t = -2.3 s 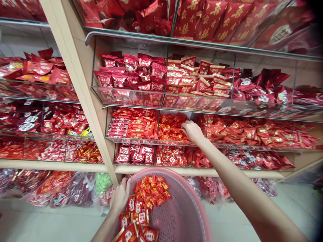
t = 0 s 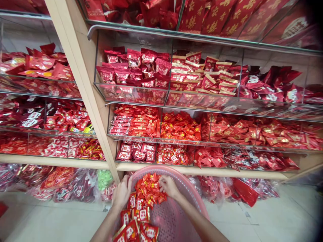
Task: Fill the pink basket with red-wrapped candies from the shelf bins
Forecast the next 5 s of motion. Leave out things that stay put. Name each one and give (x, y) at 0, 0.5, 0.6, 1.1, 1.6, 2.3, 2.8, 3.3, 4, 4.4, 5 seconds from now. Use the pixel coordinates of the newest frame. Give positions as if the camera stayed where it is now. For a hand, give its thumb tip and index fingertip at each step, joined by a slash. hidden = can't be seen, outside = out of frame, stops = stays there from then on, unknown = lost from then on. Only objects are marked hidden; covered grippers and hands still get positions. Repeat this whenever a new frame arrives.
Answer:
pink plastic basket: (163, 208) (162, 208) (163, 209) (163, 203) (163, 202) (163, 208) (163, 210) (164, 207) (163, 205) (163, 202) (163, 205)
small red-and-gold wrapped candy: hidden hidden hidden hidden hidden (172, 126) (181, 155) (159, 177) (159, 175) hidden hidden
right hand: (158, 182)/(160, 184) (157, 191)/(156, 183) unknown

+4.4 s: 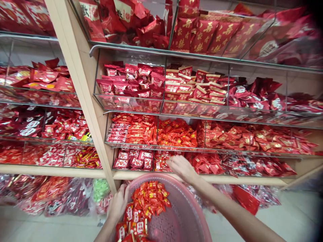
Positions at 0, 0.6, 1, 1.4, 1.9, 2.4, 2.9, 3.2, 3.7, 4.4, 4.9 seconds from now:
pink plastic basket: (161, 212) (162, 216) (162, 218) (162, 220) (161, 220) (161, 223) (161, 223) (161, 223) (161, 224) (160, 221) (162, 218)
small red-and-gold wrapped candy: hidden hidden (172, 137) (177, 148) (153, 196) hidden hidden hidden hidden hidden hidden
small red-and-gold wrapped candy: hidden hidden hidden hidden hidden (158, 211) (172, 214) (173, 215) (172, 215) (170, 210) hidden
right hand: (171, 166)/(167, 163) (168, 139)/(170, 140) (173, 136)/(175, 138) (181, 152)/(181, 155) (156, 195)/(158, 200) (162, 211)/(164, 214) (178, 214)/(178, 214) (177, 214)/(179, 213) (171, 212)/(173, 217) (173, 211)/(173, 209) (171, 167)/(172, 172)

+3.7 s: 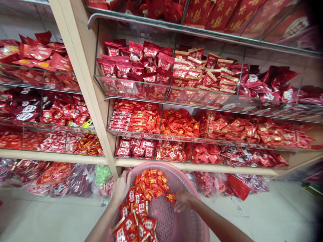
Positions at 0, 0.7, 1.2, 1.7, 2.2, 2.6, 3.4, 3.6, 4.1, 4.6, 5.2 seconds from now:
pink plastic basket: (160, 205) (160, 203) (161, 200) (161, 198) (161, 201) (160, 203) (160, 204) (161, 203) (160, 203) (159, 200) (160, 198)
small red-and-gold wrapped candy: hidden hidden hidden hidden (175, 124) (175, 143) (172, 188) (172, 187) (170, 185) hidden hidden
right hand: (170, 195)/(172, 200) (171, 194)/(171, 193) (172, 156)/(173, 160) (171, 123)/(172, 122) (176, 121)/(175, 124) (183, 143)/(180, 145) (174, 189)/(178, 191) (174, 189)/(178, 191) (172, 187)/(174, 188) (170, 180)/(171, 184) (189, 123)/(190, 118)

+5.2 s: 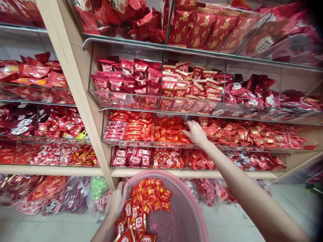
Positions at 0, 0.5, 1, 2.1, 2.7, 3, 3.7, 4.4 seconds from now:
small red-and-gold wrapped candy: hidden hidden (180, 127) (167, 188) (165, 187) (166, 187) hidden hidden
right hand: (183, 130)/(184, 124) (176, 128)/(180, 125) (178, 128)/(180, 123) (171, 190)/(168, 185) (172, 189)/(166, 186) (173, 188)/(167, 185) (184, 135)/(185, 133) (181, 135)/(183, 131)

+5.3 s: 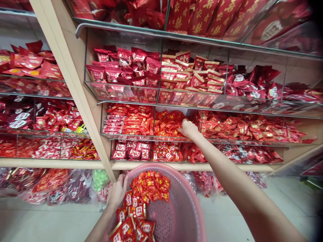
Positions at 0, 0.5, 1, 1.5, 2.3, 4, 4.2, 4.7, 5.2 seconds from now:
small red-and-gold wrapped candy: (180, 126) (182, 158) (168, 196) (167, 197) hidden hidden hidden hidden hidden
right hand: (179, 129)/(183, 124) (184, 161)/(185, 157) (176, 196)/(170, 187) (175, 196)/(170, 191) (178, 150)/(178, 153) (176, 196)/(172, 188) (176, 194)/(171, 187) (176, 192)/(172, 187) (175, 187)/(173, 183)

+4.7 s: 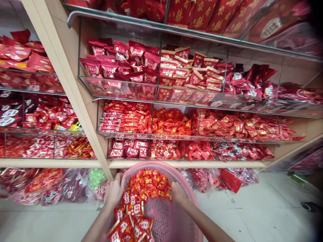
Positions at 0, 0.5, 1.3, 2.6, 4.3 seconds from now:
small red-and-gold wrapped candy: hidden hidden (187, 126) (165, 193) (165, 193)
right hand: (173, 189)/(170, 184) (173, 184)/(170, 180) (191, 127)/(189, 127) (167, 188)/(170, 190) (166, 192)/(169, 191)

